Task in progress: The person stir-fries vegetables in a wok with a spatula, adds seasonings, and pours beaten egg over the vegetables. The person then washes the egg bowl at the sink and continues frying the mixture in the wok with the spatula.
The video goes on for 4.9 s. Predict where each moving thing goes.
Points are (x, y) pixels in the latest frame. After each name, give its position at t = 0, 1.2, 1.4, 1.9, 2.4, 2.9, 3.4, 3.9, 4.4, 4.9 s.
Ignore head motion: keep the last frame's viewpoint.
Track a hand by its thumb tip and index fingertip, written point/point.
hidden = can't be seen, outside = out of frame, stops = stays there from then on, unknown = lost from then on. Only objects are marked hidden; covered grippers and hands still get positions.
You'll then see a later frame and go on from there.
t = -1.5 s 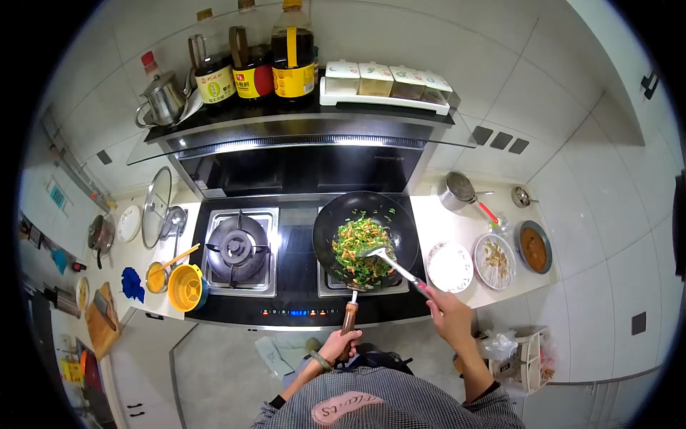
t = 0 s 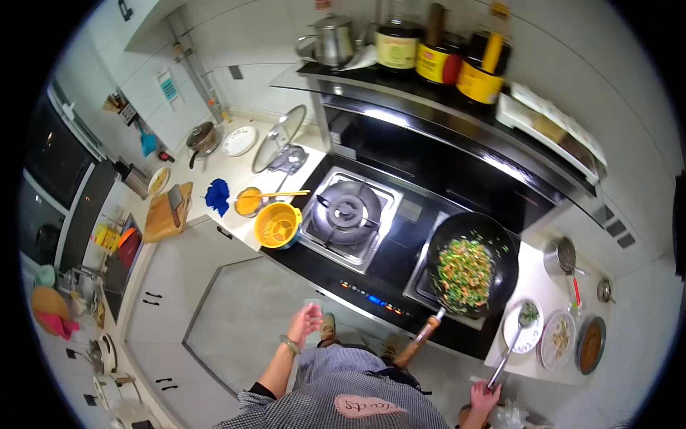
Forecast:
small steel bowl: (250, 202) (244, 198) (242, 198) (232, 195) (355, 233) (462, 267) (475, 267) (475, 261) stops
pair of wooden chopsticks: (277, 194) (261, 196) (256, 185) (227, 170) (379, 256) (500, 312) (523, 309) (516, 301) (524, 296) (524, 296)
left hand: (309, 304)/(318, 308) (242, 212)/(245, 205) (240, 212)/(242, 205) (225, 209)/(228, 203) (335, 245)/(343, 235) (445, 274)/(451, 265) (459, 274)/(464, 266) (458, 268)/(463, 260) (460, 271)/(463, 261) (464, 271)/(467, 259)
right hand: (502, 383)/(491, 384) (289, 187)/(287, 193) (283, 179)/(281, 182) (250, 181)/(249, 183) (386, 266)/(384, 260) (493, 307)/(491, 301) (509, 306)/(508, 299) (502, 299)/(503, 292) (512, 296)/(510, 289) (508, 296)/(507, 289)

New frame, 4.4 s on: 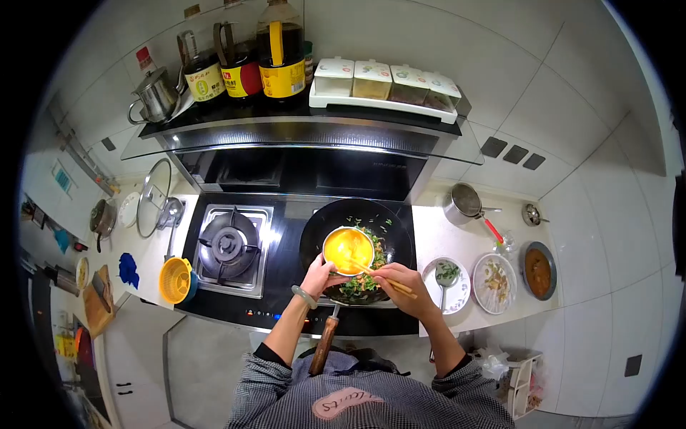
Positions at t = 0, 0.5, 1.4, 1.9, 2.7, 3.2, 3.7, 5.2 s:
small steel bowl: (348, 251) (350, 250) (347, 250) (349, 250) (346, 257) (344, 255) (335, 239) (370, 227)
pair of wooden chopsticks: (383, 279) (382, 278) (387, 279) (383, 277) (384, 270) (383, 270) (394, 263) (417, 296)
left hand: (334, 266)/(337, 254) (336, 266)/(339, 251) (335, 266)/(337, 251) (336, 266)/(337, 251) (334, 271)/(336, 257) (332, 272)/(335, 260) (321, 243)/(316, 235) (347, 227)/(363, 210)
right hand: (383, 278)/(379, 271) (378, 279)/(374, 272) (382, 276)/(377, 268) (383, 275)/(378, 269) (385, 269)/(379, 267) (381, 268)/(376, 266) (398, 262)/(393, 260) (425, 295)/(419, 292)

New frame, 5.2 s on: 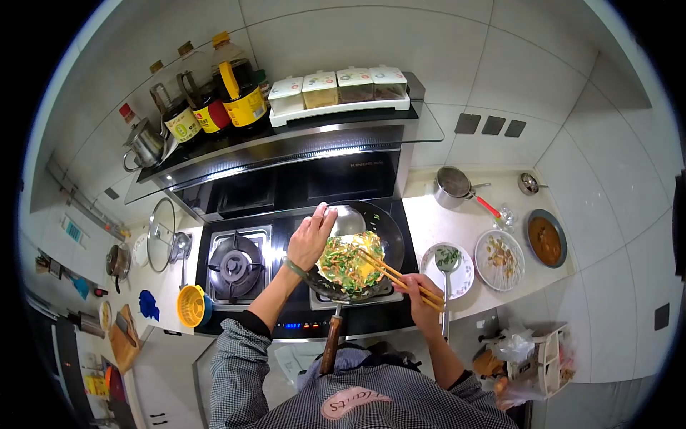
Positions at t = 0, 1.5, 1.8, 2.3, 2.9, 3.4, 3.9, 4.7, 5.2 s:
small steel bowl: (344, 223) (356, 229) (358, 230) (356, 229) (337, 246) (321, 263) (173, 393) outside (127, 419)
pair of wooden chopsticks: (401, 281) (378, 275) (375, 275) (374, 279) (396, 266) (388, 266) (179, 404) outside (125, 419)
left hand: (324, 227)/(333, 208) (332, 237)/(341, 217) (335, 236)/(345, 217) (334, 236)/(341, 216) (322, 253)/(320, 234) (314, 278)/(319, 271) (176, 404)/(181, 395) outside (130, 422)/(134, 421)
right hand: (409, 279)/(403, 277) (373, 274)/(377, 273) (371, 272)/(374, 271) (372, 276)/(375, 276) (393, 256)/(387, 257) (395, 262)/(390, 264) (177, 399)/(179, 399) outside (127, 420)/(127, 417)

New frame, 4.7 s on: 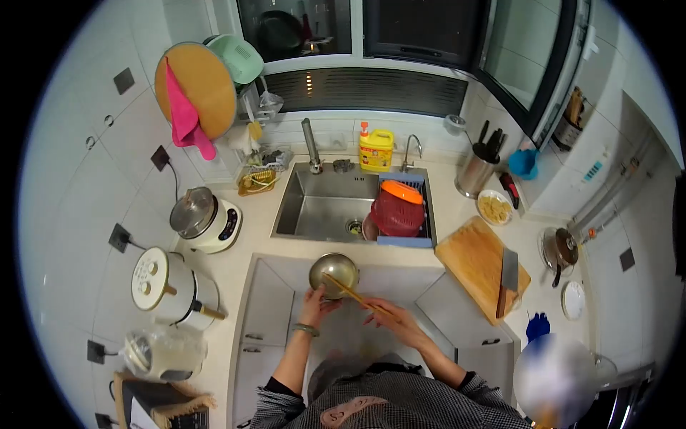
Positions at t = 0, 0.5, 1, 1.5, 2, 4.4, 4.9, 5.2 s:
small steel bowl: (333, 276) (335, 208) (344, 197) (344, 197) (344, 197) hidden hidden hidden
pair of wooden chopsticks: (358, 298) (342, 216) (347, 221) (343, 221) hidden hidden hidden hidden
blue cloth: (538, 327) (538, 327) (538, 327) (538, 327) (538, 327) (536, 334) (539, 395) outside
left hand: (322, 285)/(327, 285) (329, 211)/(332, 217) (326, 181)/(321, 172) (310, 170)/(317, 163) (335, 183)/(339, 183) (409, 215)/(412, 212) (545, 403)/(549, 394) outside
right hand: (376, 316)/(367, 299) (344, 226)/(346, 222) (345, 230)/(346, 232) (343, 230)/(345, 233) (337, 189)/(328, 185) (534, 329)/(538, 332) (530, 405)/(530, 391) outside

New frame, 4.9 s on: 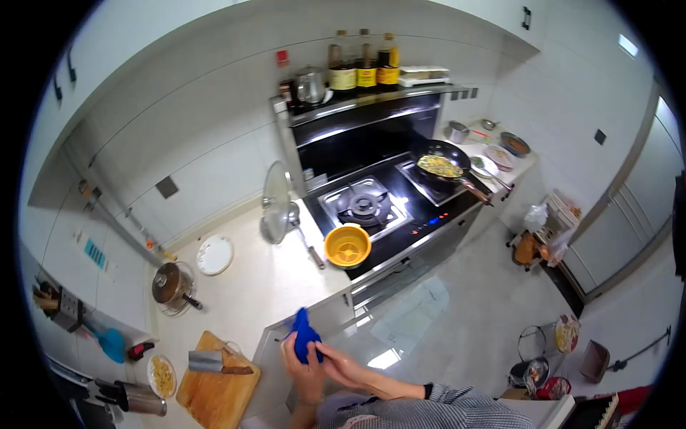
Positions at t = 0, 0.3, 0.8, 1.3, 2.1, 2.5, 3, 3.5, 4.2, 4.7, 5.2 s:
blue cloth: (304, 337) (426, 303) (471, 205) (498, 181) (504, 177) stops
left hand: (309, 341)/(298, 333) (435, 318)/(432, 305) (474, 220)/(472, 217) (507, 181)/(502, 174) (485, 186)/(482, 188) (484, 191)/(483, 191) (483, 192)/(480, 192) (488, 186)/(486, 185) (481, 196)/(477, 196) (483, 186)/(477, 183) (488, 190)/(483, 191)
right hand: (320, 344)/(304, 345) (417, 309)/(411, 296) (487, 198)/(478, 198) (512, 166)/(508, 171) (485, 173)/(482, 181) (473, 188)/(471, 194) (473, 187)/(472, 191) (477, 180)/(476, 186) (473, 187)/(471, 190) (474, 180)/(473, 184) (498, 165)/(502, 165)

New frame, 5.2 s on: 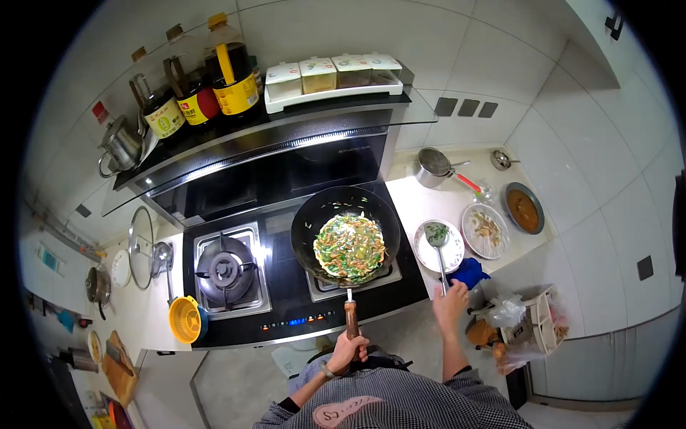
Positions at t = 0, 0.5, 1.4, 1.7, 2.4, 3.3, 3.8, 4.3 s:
black wok with wooden handle: (346, 236) (344, 237) (330, 241) (329, 241) (329, 241) (334, 241) stops
metal spatula with red-trimmed handle: (442, 263) (458, 256) (393, 254) (385, 263) (362, 255) (355, 224) (359, 237) (351, 225)
right hand: (439, 283)/(448, 284) (461, 291)/(458, 292) (414, 261)/(412, 257) (404, 267)/(401, 264) (382, 263)/(389, 271) (375, 260)/(373, 247) (373, 269)/(371, 255) (368, 261)/(366, 249)

